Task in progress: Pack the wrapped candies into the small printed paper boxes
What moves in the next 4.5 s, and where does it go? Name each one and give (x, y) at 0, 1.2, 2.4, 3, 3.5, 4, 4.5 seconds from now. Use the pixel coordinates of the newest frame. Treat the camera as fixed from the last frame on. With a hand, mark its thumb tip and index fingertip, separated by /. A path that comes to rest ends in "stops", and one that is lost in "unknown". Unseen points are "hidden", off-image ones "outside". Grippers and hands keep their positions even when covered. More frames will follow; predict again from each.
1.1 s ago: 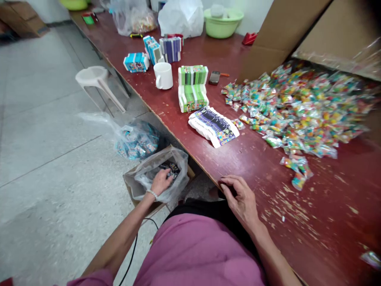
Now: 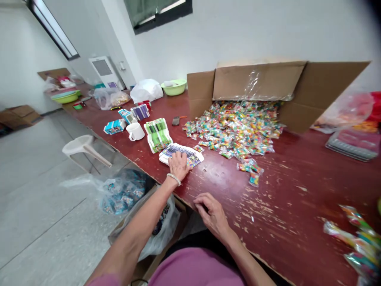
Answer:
small dark purple printed paper box: hidden (217, 227) (222, 213) (218, 222) (216, 221) stops
left hand: (192, 166)/(186, 159) (220, 238)/(228, 237) (226, 211)/(218, 191) (221, 208)/(214, 200) (215, 195)/(227, 200) (215, 198)/(230, 200) (219, 199)/(233, 215)
right hand: (200, 203)/(196, 206) (223, 205)/(220, 188) (229, 201)/(227, 194) (228, 206)/(227, 208) (223, 207)/(224, 211) (222, 209)/(221, 214) (223, 208)/(223, 214)

